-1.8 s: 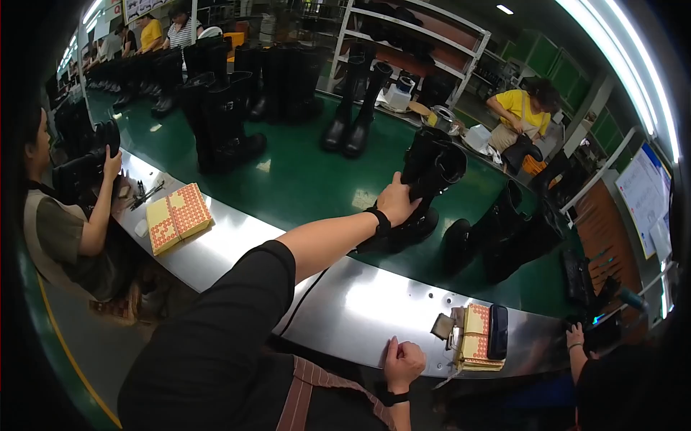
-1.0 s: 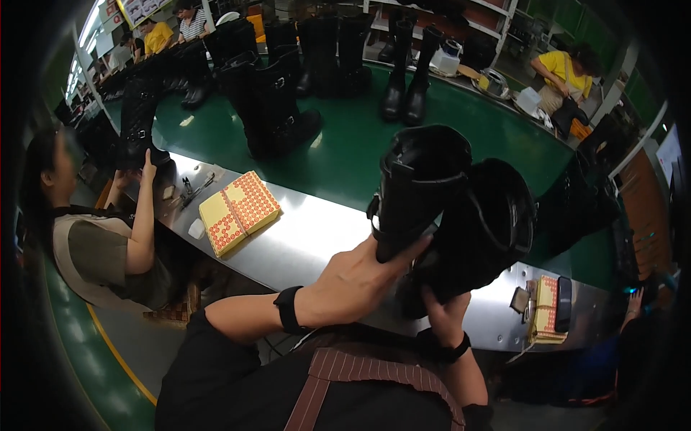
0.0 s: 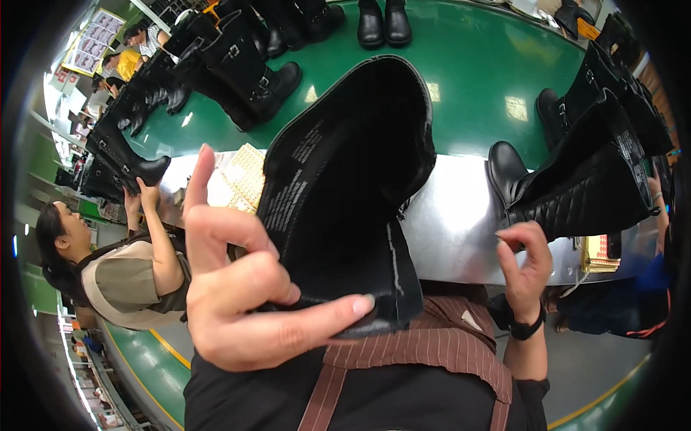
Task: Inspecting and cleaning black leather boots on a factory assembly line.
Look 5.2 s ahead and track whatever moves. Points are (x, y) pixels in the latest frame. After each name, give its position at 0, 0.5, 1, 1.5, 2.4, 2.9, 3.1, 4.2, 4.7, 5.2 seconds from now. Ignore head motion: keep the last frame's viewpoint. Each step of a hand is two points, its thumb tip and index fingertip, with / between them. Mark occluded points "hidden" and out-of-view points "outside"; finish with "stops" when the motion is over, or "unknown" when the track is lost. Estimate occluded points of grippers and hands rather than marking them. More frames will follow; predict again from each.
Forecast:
black quilted leather boot: (345, 194) (346, 171) (341, 158) (351, 158) (342, 141) (342, 141) (342, 141) (332, 142) (425, 139) (442, 209)
black quilted leather boot: (572, 183) (572, 183) (572, 183) (572, 183) (574, 192) (557, 186) (560, 182) (506, 171) (531, 157) (518, 223)
left hand: (343, 335)/(356, 305) (303, 227)/(287, 200) (376, 231)/(375, 212) (382, 246)/(380, 219) (407, 245)/(391, 248) (490, 231)/(482, 238) (492, 226)/(490, 243) (349, 238)/(333, 178) (434, 224)/(415, 170) (391, 140)/(414, 132)
right hand: (498, 246)/(504, 237) (430, 185)/(419, 142) (401, 228)/(404, 227) (398, 219)/(400, 244) (511, 239)/(528, 219) (504, 247)/(513, 218) (506, 247)/(514, 216) (451, 249)/(464, 213) (436, 230)/(446, 195) (482, 153)/(468, 137)

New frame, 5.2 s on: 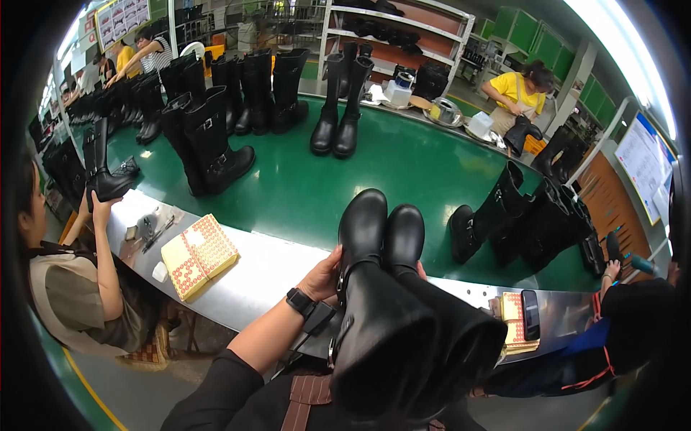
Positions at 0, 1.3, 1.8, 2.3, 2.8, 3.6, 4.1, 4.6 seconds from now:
black quilted leather boot: (376, 307) (363, 187) (362, 192) (379, 206) (408, 240) (469, 311) (418, 142) (402, 125)
black quilted leather boot: (437, 318) (411, 198) (411, 196) (395, 272) (439, 290) (457, 352) (403, 170) (388, 137)
left hand: (339, 248)/(357, 242) (323, 235)/(342, 233) (323, 231)/(339, 228) (331, 238)/(361, 239) (362, 282)/(382, 274) (366, 286)/(387, 262) (289, 243)/(296, 238) (295, 254)/(302, 252)
right hand: (411, 264)/(401, 250) (423, 261)/(407, 252) (426, 255)/(411, 248) (399, 271)/(411, 247) (408, 337)/(398, 294) (421, 348)/(432, 306) (391, 188)/(419, 178) (375, 171)/(395, 158)

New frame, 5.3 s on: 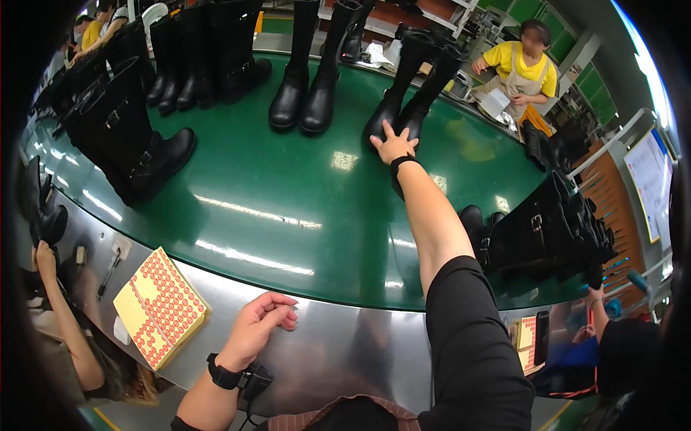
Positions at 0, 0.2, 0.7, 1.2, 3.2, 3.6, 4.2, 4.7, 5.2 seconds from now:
black quilted leather boot: (423, 102) (423, 124) stops
black quilted leather boot: (395, 92) (392, 117) stops
black quilted leather boot: (518, 226) (518, 226) (518, 226) (518, 226) (356, 328) outside outside (295, 326) (334, 335)
black quilted leather boot: (565, 269) (565, 269) (565, 269) (565, 269) (518, 368) (514, 368) (520, 358) stops
left hand: (282, 309)/(291, 304) (282, 305)/(288, 300) (277, 290)/(284, 286) (265, 279)/(273, 273) (347, 394)/(348, 346) outside outside (313, 420)/(289, 375) (324, 396)/(319, 373)
right hand: (371, 137)/(386, 121) (357, 187)/(370, 157) outside (581, 247)/(594, 227) (561, 387)/(584, 362) (557, 386)/(578, 374) (567, 403)/(587, 397) (343, 390)/(343, 381) (354, 398)/(355, 416)

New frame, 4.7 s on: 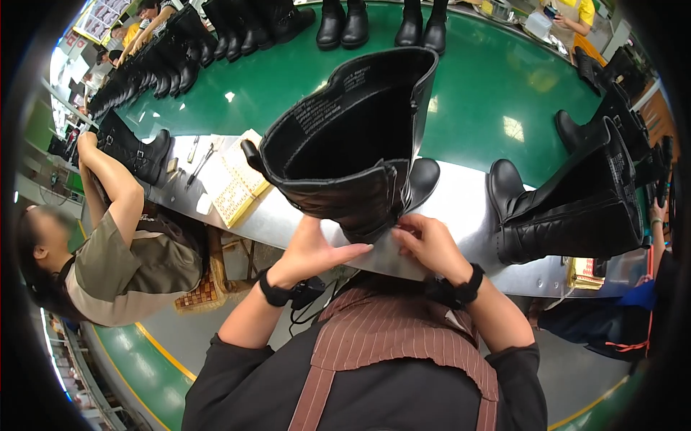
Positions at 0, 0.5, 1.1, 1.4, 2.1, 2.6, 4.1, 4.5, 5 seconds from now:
black quilted leather boot: (356, 151) (383, 146) (366, 149) (369, 148) (376, 151) (395, 164) (362, 162) (297, 133) (286, 134)
black quilted leather boot: (561, 205) (561, 205) (561, 205) (561, 205) (561, 205) (561, 205) (561, 205) (561, 205) (550, 178)
left hand: (363, 250)/(347, 192) (378, 235)/(376, 207) (377, 237)/(349, 179) (377, 182)/(304, 142) (385, 210)/(387, 205) (384, 253)/(386, 214) (396, 248)/(388, 222) (330, 191)/(304, 171) (358, 216)/(352, 213)
right hand: (397, 233)/(400, 229) (397, 200)/(398, 224) (391, 218)/(385, 230) (391, 221)/(385, 233) (402, 216)/(391, 227) (420, 207)/(407, 224) (415, 232)/(402, 267) (551, 264)/(579, 267) (490, 225)/(498, 214)

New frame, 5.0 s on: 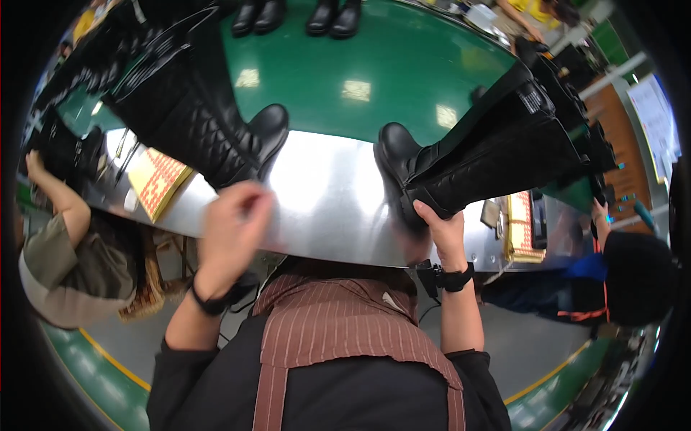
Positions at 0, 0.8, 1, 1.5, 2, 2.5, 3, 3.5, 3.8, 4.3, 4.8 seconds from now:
black quilted leather boot: (480, 156) (444, 148) (447, 143) (452, 140) (446, 142) (440, 144) (449, 135) (450, 142) (442, 142) (441, 137) (447, 138)
left hand: (273, 201)/(268, 198) (384, 198)/(381, 220) (416, 176)/(411, 217) (436, 174)/(431, 211) (431, 180)/(427, 225) (425, 173)/(415, 211) (426, 166)/(399, 191) (426, 161)/(446, 93) (415, 196)/(400, 181) (419, 178)/(420, 199) (422, 173)/(427, 199)
right hand: (417, 205)/(425, 193) (391, 219)/(394, 199) (387, 218)/(393, 193) (494, 213)/(557, 156) (485, 177)/(571, 126) (381, 220)/(388, 192) (382, 215)/(392, 185) (383, 216)/(392, 185) (380, 217)/(391, 188) (383, 211)/(391, 193) (385, 206)/(390, 196)

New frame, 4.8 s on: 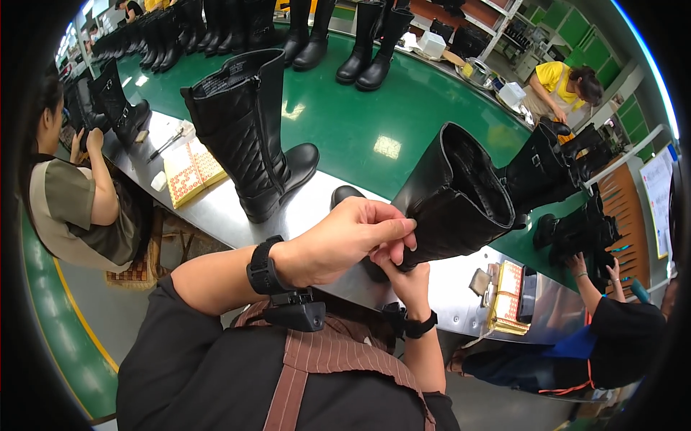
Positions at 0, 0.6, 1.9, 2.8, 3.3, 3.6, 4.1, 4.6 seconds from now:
black quilted leather boot: (248, 138) (248, 138) (288, 136) (394, 213) (341, 221) (360, 185) (360, 94) (371, 107)
black quilted leather boot: (445, 203) (440, 204) (355, 148) (483, 216) (400, 254) (405, 262) (428, 136) (426, 136)
left hand: (411, 223)/(412, 246) (403, 206)/(410, 231) (312, 222)/(301, 189) (363, 157)/(394, 179) (338, 160)/(366, 180) (341, 165)/(373, 177) (328, 148)/(357, 153) (331, 150)/(352, 155)
right hand: (382, 254)/(388, 246) (369, 260)/(388, 231) (315, 223)/(358, 188) (261, 201)/(245, 195) (427, 207)/(396, 198) (426, 201)/(392, 194) (430, 199)/(409, 183) (428, 198)/(415, 188)

